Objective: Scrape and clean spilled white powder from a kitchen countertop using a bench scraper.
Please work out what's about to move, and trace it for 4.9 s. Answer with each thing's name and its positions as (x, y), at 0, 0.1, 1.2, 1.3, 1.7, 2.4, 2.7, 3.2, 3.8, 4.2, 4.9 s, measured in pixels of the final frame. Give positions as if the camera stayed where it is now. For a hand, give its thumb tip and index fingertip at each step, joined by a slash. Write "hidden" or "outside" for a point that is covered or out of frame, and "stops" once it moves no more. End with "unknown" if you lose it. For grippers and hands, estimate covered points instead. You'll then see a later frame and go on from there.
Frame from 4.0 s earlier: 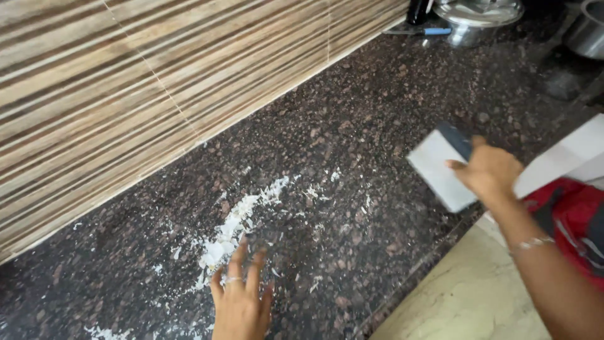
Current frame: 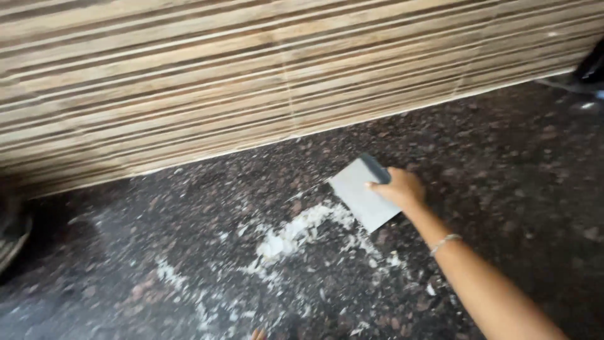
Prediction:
steel bench scraper with black handle: (365, 192) (349, 204) (294, 210) (337, 204) (573, 320) (436, 272) (446, 256) (427, 264) (447, 256) (443, 245) (391, 248)
right hand: (368, 186)/(386, 180) (346, 198)/(367, 188) (301, 219)/(335, 226) (343, 211)/(376, 215) (561, 311)/outside (450, 266)/(477, 263) (453, 254)/(486, 250) (438, 256)/(466, 246) (438, 254)/(461, 249) (434, 244)/(458, 238) (392, 252)/(418, 243)

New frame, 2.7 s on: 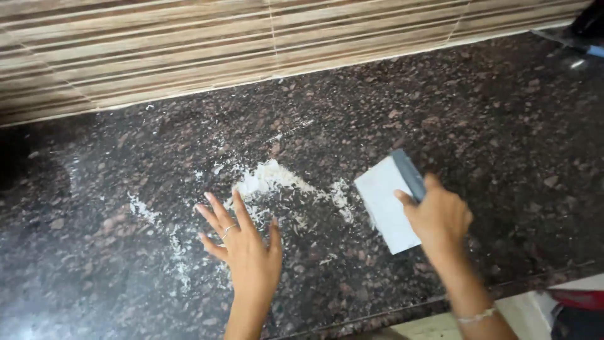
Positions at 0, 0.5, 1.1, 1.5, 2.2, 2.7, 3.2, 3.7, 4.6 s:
steel bench scraper with black handle: (394, 201) (377, 210) (395, 202) (392, 192) (341, 187) (326, 209) (352, 185) (374, 284) (301, 242)
left hand: (272, 223)/(229, 194) (270, 234)/(226, 206) (257, 235)/(210, 209) (250, 238)/(201, 211) (244, 245)/(191, 215) (263, 223)/(254, 206) (320, 230)/(320, 225) (280, 282)/(262, 242) (301, 281)/(291, 247)
right hand: (399, 198)/(428, 194) (387, 202)/(412, 194) (386, 199)/(408, 197) (384, 190)/(407, 187) (341, 189)/(365, 183) (333, 205)/(349, 195) (358, 189)/(366, 174) (394, 306)/(375, 292) (334, 274)/(305, 255)

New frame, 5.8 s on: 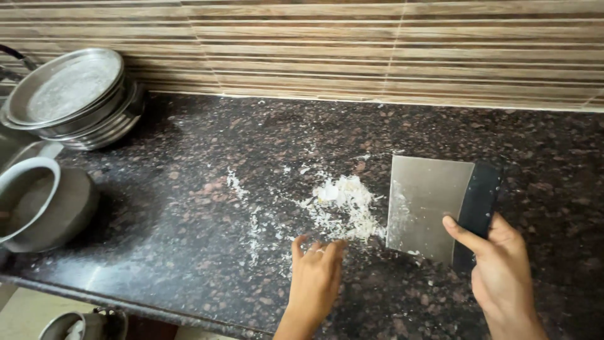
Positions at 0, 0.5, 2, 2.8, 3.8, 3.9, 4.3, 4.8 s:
steel bench scraper with black handle: (442, 212) (377, 243) (268, 310) (244, 285) (248, 267) (253, 267) (272, 273) (265, 278)
left hand: (340, 258)/(342, 239) (323, 275)/(322, 275) (248, 317)/(258, 291) (219, 305)/(229, 277) (219, 289)/(232, 250) (228, 282)/(233, 248) (246, 287)/(255, 259) (227, 278)/(230, 256)
right hand: (449, 222)/(453, 206) (388, 256)/(394, 241) outside/(274, 301) (247, 319)/(233, 286) (260, 291)/(249, 262) (267, 291)/(255, 260) (268, 313)/(268, 272) (256, 309)/(262, 274)

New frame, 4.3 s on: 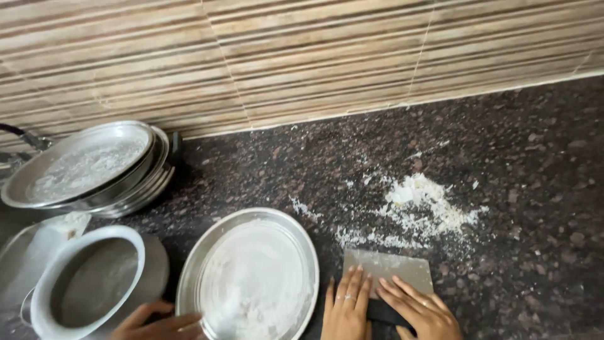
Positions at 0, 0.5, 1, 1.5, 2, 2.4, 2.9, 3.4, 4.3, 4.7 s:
steel bench scraper with black handle: (387, 283) (385, 290) (384, 286) (383, 285) (384, 285) (394, 303) (400, 296) (395, 308) (397, 267) (401, 277)
round steel plate: (248, 280) (248, 280) (248, 280) (248, 280) (248, 280) (248, 280) (248, 280) (248, 280) (240, 284) (124, 172)
left hand: (365, 307)/(366, 274) (350, 302)/(346, 278) (279, 292)/(256, 272) (277, 300)/(259, 279) (280, 300)/(260, 278) (363, 316)/(347, 289) (377, 320)/(381, 294) (311, 299)/(301, 263) (273, 330)/(277, 308) (159, 220)/(174, 186)
right hand: (398, 326)/(382, 284) (390, 324)/(380, 287) (395, 326)/(375, 283) (396, 326)/(375, 282) (396, 323)/(376, 281) (413, 328)/(397, 298) (430, 327)/(404, 292) (431, 333)/(402, 301) (428, 292)/(405, 258) (425, 308)/(399, 266)

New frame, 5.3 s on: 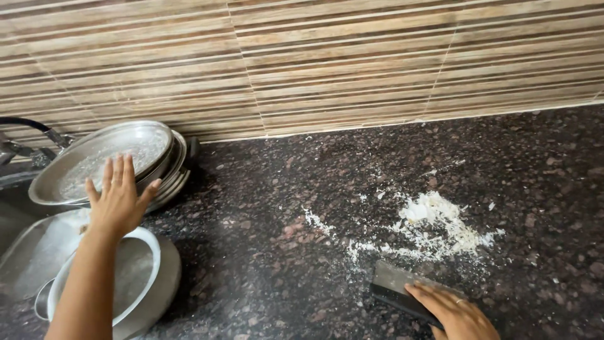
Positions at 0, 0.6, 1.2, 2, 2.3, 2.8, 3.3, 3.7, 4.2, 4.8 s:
steel bench scraper with black handle: (412, 293) (411, 291) (412, 293) (370, 295) (362, 257) (402, 250) (467, 262) (453, 188) (280, 218) (342, 218)
grey aluminium pot with flared rim: (121, 283) (121, 283) (49, 151) (103, 139) stops
left hand: (159, 184)/(125, 155) (181, 275)/(128, 239) (106, 186)/(90, 158) (281, 245)/(284, 202) (304, 295)/(320, 253) (337, 287)/(328, 251) (408, 227)/(429, 232) (445, 276)/(439, 249) (293, 282)/(294, 263) (269, 248)/(270, 235)
right hand: (435, 324)/(407, 282) (428, 327)/(405, 284) (412, 320)/(404, 285) (392, 320)/(383, 289) (390, 289)/(374, 259) (426, 273)/(424, 249) (480, 272)/(478, 263) (464, 201)/(464, 184) (295, 208)/(284, 219) (356, 211)/(340, 224)

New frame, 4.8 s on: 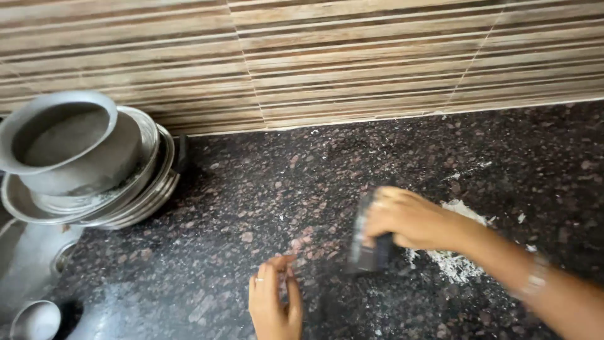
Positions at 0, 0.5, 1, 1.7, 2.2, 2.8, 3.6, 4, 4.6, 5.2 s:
steel bench scraper with black handle: (371, 236) (266, 194) (279, 192) (371, 223) (394, 234) (429, 247) (503, 206) (507, 189) (488, 158) (330, 132)
left hand: (287, 275)/(289, 261) (260, 210)/(240, 192) (260, 204)/(252, 193) (348, 243)/(333, 230) (379, 256)/(365, 248) (418, 276)/(400, 270) (488, 234)/(482, 229) (480, 221)/(481, 218) (497, 241)/(497, 222) (377, 254)/(378, 236)
right hand: (387, 228)/(369, 244) (259, 197)/(248, 191) (266, 205)/(263, 189) (351, 240)/(342, 226) (374, 246)/(366, 236) (410, 266)/(399, 257) (515, 188)/(504, 181) (532, 177)/(529, 173) (510, 144)/(496, 124) (330, 134)/(311, 134)

